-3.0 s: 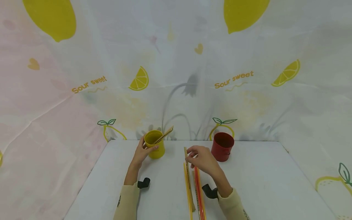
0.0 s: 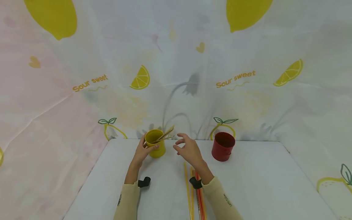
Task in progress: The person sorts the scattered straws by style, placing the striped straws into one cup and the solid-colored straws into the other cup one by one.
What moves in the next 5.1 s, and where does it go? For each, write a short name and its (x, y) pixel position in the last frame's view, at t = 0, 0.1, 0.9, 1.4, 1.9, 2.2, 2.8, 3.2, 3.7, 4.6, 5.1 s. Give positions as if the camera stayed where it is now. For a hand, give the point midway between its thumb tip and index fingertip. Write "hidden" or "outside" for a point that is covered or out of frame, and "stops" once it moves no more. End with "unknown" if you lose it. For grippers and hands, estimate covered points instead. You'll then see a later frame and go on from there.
striped gold straw: (199, 198) (199, 198) (199, 198) (199, 198) (198, 197) (198, 196) (199, 196) (199, 196) (198, 192) (193, 169) (187, 156)
right hand: (172, 140) (173, 142) (184, 162) (188, 169) (191, 172) (192, 174) (191, 174) (191, 174) (188, 164) (192, 143) (191, 135)

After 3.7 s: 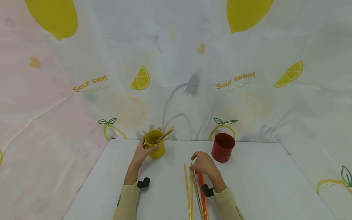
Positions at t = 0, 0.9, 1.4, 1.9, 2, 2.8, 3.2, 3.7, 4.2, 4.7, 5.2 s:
striped gold straw: (197, 193) (193, 170) (187, 157) (183, 142) (183, 140) (174, 134) (169, 137) (164, 139) stops
right hand: (188, 165) (192, 144) (191, 136) (193, 130) (193, 130) (187, 130) (177, 134) (167, 139) (170, 142) (181, 143) (197, 140)

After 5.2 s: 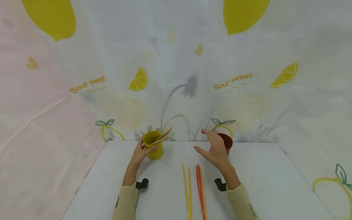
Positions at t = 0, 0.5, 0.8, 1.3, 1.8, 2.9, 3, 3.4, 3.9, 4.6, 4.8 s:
right hand: (195, 140) (214, 135) (219, 136) (222, 139) (219, 142) stops

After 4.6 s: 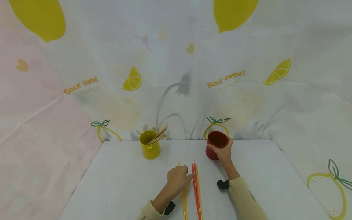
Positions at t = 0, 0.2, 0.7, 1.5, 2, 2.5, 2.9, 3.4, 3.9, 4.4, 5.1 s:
solid orange straw: (199, 193) (199, 193) (199, 193) (200, 195) (198, 194) (196, 187) (196, 170) (194, 176) (197, 158) (201, 134) (207, 128)
solid red straw: (197, 192) (197, 192) (197, 192) (198, 196) (197, 194) (197, 188) (199, 178) (200, 190) stops
solid red straw: (196, 192) (196, 192) (196, 192) (195, 200) (192, 202) (192, 197) stops
left hand: (189, 178) (195, 184) (199, 191) (197, 189) (197, 189) (194, 178) (193, 160) (192, 163) (194, 147) (196, 128) (204, 126)

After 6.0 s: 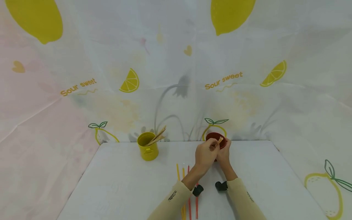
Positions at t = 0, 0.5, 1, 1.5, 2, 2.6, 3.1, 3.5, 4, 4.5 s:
solid orange straw: (219, 142) (223, 145) (228, 147) stops
solid red straw: (197, 197) (197, 197) (197, 197) (197, 197) (197, 197) (197, 187) (195, 186) (195, 186) (195, 185) (195, 169)
left hand: (216, 145) (220, 146) (221, 148) (202, 156) (198, 175) (195, 182) (194, 180) (194, 180) (194, 178) (193, 164)

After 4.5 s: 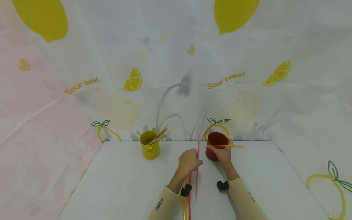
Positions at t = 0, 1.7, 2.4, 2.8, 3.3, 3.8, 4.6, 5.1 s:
solid red straw: (197, 167) (216, 133) (222, 144) stops
left hand: (195, 163) (213, 136) (217, 146) (216, 148) (208, 147) (194, 160) (189, 175) (187, 175)

